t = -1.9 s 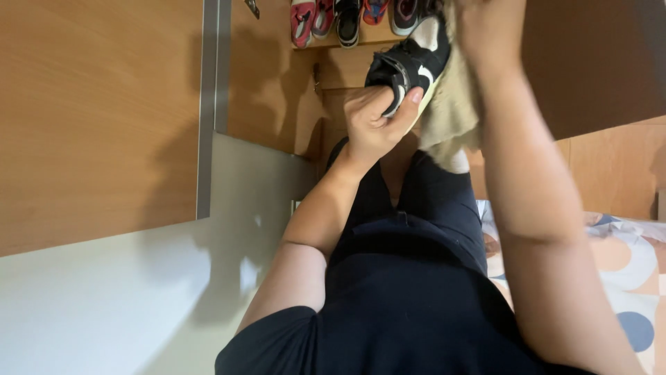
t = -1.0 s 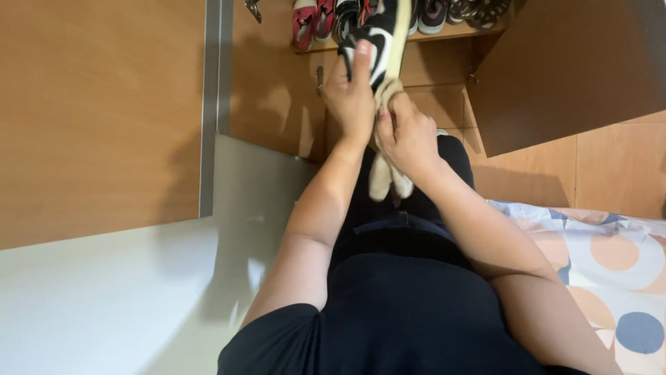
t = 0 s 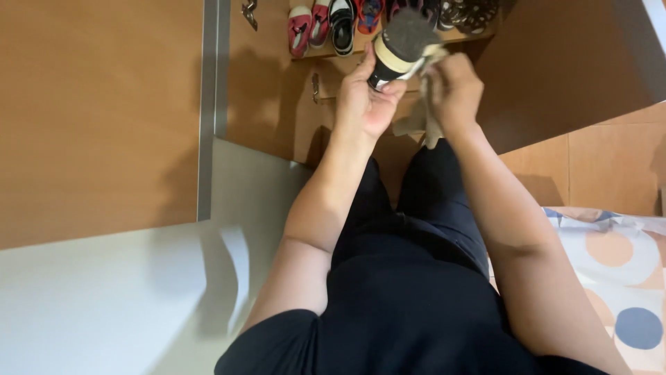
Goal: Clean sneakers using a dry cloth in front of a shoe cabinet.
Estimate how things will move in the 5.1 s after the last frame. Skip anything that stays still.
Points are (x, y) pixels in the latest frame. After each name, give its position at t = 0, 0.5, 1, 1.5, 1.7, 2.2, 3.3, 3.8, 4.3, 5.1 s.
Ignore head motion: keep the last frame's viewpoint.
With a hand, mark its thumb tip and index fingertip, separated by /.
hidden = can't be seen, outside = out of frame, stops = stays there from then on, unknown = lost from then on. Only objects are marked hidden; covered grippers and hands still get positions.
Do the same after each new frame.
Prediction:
black and white sneaker with cream sole: (401, 48) (421, 47) (398, 61) (381, 57) (386, 69) (380, 57) (377, 66) (372, 57) (357, 58) (371, 56)
beige cloth: (427, 104) (442, 103) (458, 94) (412, 108) (419, 100) (412, 108) (411, 121) (404, 121) (415, 147) (410, 132)
left hand: (366, 47)/(384, 42) (364, 49)/(401, 36) (382, 63)/(396, 60) (380, 62)/(382, 57) (396, 68)/(393, 64) (378, 55)/(382, 48) (385, 69)/(383, 58) (386, 66)/(386, 59) (334, 48)/(351, 43) (367, 56)/(372, 48)
right hand: (429, 68)/(432, 67) (489, 34)/(459, 22) (462, 49)/(490, 14) (404, 83)/(411, 65) (411, 51)/(416, 46) (408, 78)/(408, 71) (400, 63)/(403, 60) (403, 39)/(407, 40) (413, 98)/(416, 98) (398, 71)/(400, 63)

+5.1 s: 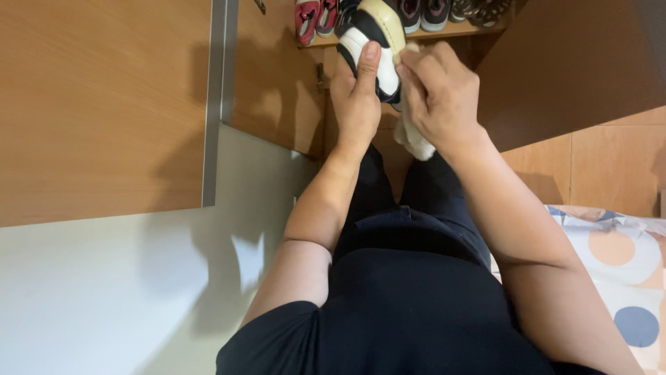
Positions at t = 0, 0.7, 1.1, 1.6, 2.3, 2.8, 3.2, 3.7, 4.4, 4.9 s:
black and white sneaker with cream sole: (375, 48) (377, 57) (355, 56) (360, 60) (361, 53) (357, 55) (351, 57) (361, 59) (393, 69) (400, 69)
beige cloth: (413, 125) (417, 129) (422, 140) (414, 134) (419, 135) (412, 104) (404, 98) (407, 91) (428, 90) (445, 69)
left hand: (371, 48)/(376, 41) (370, 53)/(376, 44) (330, 51)/(336, 39) (341, 54)/(349, 40) (340, 48)/(344, 32) (324, 48)/(323, 52) (317, 52)/(322, 49) (331, 51)/(341, 51) (368, 62)/(376, 58) (385, 86)/(390, 82)
right hand: (402, 63)/(405, 55) (407, 77)/(412, 70) (415, 88)/(416, 81) (397, 57)/(401, 54) (402, 69)/(405, 66) (411, 87)/(411, 81) (403, 99)/(405, 79) (408, 92)/(400, 77) (440, 62)/(453, 55) (457, 37)/(459, 32)

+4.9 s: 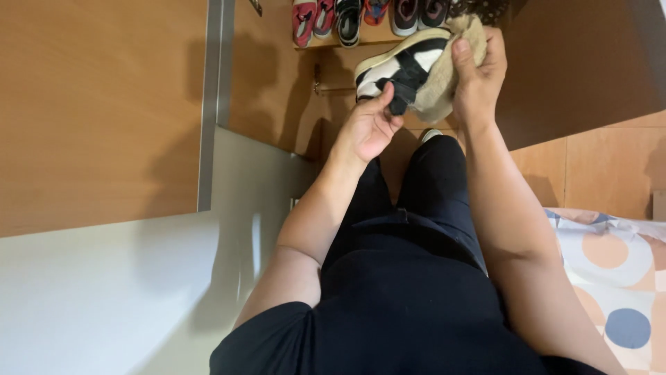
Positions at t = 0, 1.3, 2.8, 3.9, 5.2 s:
black and white sneaker with cream sole: (402, 71) (373, 83) (383, 117) (388, 87) (363, 60)
beige cloth: (447, 73) (420, 101) (412, 138) (403, 101) (399, 78)
left hand: (386, 87)/(391, 84) (402, 94)/(395, 89) (392, 112)/(394, 114) (380, 91)/(387, 93) (342, 65)/(354, 62)
right hand: (460, 41)/(462, 36) (410, 45)/(431, 37) (394, 115)/(400, 97) (406, 71)/(418, 64) (399, 104)/(408, 85)

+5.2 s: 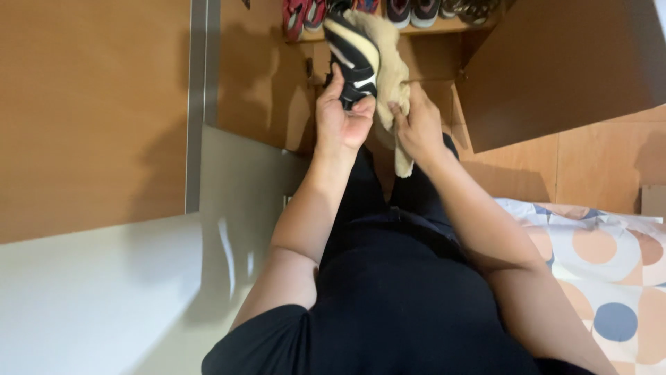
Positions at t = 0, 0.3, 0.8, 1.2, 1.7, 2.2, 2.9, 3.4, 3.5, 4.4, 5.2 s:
black and white sneaker with cream sole: (354, 60) (357, 70) (409, 82) (401, 86) (371, 48) (367, 19) (360, 15) stops
beige cloth: (391, 78) (388, 64) (445, 84) (443, 79) (416, 91) (412, 81) (427, 93) (436, 91) (430, 97) (466, 62) (439, 43)
dark sneaker with pink trim and white sole: (425, 11) (425, 11) (425, 11) (425, 11) (425, 11) (425, 11) (425, 11) (425, 11) (425, 11) (420, 23) (397, 7)
left hand: (333, 66)/(346, 63) (351, 76)/(368, 74) (394, 97)/(417, 95) (422, 117)/(410, 118) (380, 65)/(373, 65) (374, 49)/(372, 47) (356, 50)/(346, 36) (398, 60)/(392, 45) (432, 71)/(432, 67) (424, 37)/(420, 34) (420, 62)/(401, 40)
right hand: (392, 103)/(401, 85) (389, 99)/(399, 75) (451, 77)/(439, 60) (453, 82)/(440, 70) (428, 71)/(424, 74) (419, 85)/(418, 82) (429, 82)/(432, 80) (448, 73)/(448, 74) (449, 70)/(447, 74) (485, 64)/(481, 65) (431, 47)/(437, 38)

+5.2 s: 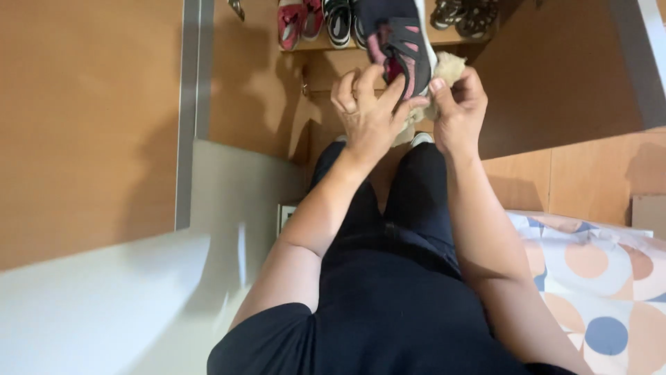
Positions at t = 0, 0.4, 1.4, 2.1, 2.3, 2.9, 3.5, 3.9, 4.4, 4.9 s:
beige cloth: (442, 78) (409, 130) (410, 154) (386, 143) (390, 138) (383, 138) (394, 154) (376, 177) (377, 155) (370, 147)
dark sneaker with pink trim and white sole: (401, 44) (356, 112) (335, 120) (328, 140) (327, 137) (330, 147) (341, 149) (343, 156) (352, 147) (346, 148)
left hand: (424, 100)/(405, 77) (398, 129)/(382, 115) (374, 116)/(362, 114) (376, 128)/(364, 125) (377, 122)/(368, 117) (369, 129)/(362, 117) (376, 127)/(370, 116) (362, 130)/(360, 122) (365, 126)/(366, 117) (355, 114)/(361, 107)
right hand: (434, 82)/(441, 72) (432, 105)/(416, 86) (430, 57)/(432, 50) (385, 109)/(388, 95) (391, 83)/(397, 68) (393, 88)/(386, 85) (379, 117)/(380, 95) (358, 169)/(367, 114) (361, 152)/(372, 107) (367, 137)/(364, 112)

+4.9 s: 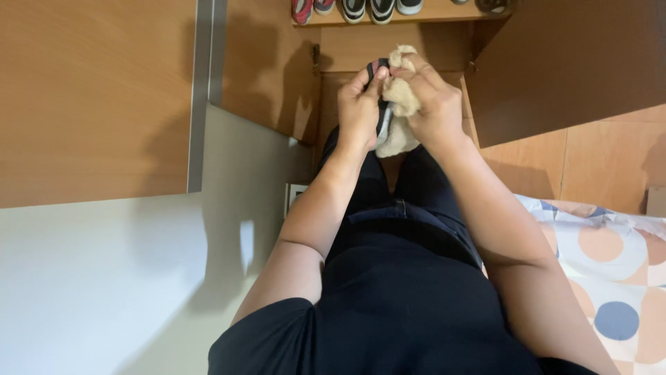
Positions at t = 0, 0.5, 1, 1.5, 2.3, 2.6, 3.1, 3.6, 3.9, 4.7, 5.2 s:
beige cloth: (401, 104) (417, 59) (402, 108) (395, 94) (411, 102) (424, 117) (407, 85) (431, 86) (437, 73) (404, 81) (407, 99)
dark sneaker with pink trim and white sole: (379, 99) (380, 101) (387, 116) (380, 109) (393, 120) (399, 112) (386, 109) (407, 107) (391, 87) (389, 70) (385, 72)
left hand: (385, 72)/(392, 66) (381, 65)/(388, 58) (390, 71)/(398, 65) (380, 62)/(389, 58) (393, 72)/(400, 75) (400, 74)/(399, 77) (385, 56)/(396, 55) (404, 63)/(407, 71) (380, 40)/(390, 42) (370, 23)/(383, 21) (364, 22)/(375, 18)
right hand: (399, 95)/(399, 64) (404, 102)/(402, 46) (409, 60)/(395, 63) (386, 95)/(399, 50) (411, 48)/(406, 58) (420, 46)/(414, 45) (397, 83)/(396, 72) (438, 34)/(428, 28) (434, 58)/(447, 41) (400, 64)/(415, 79) (395, 69)/(401, 80)

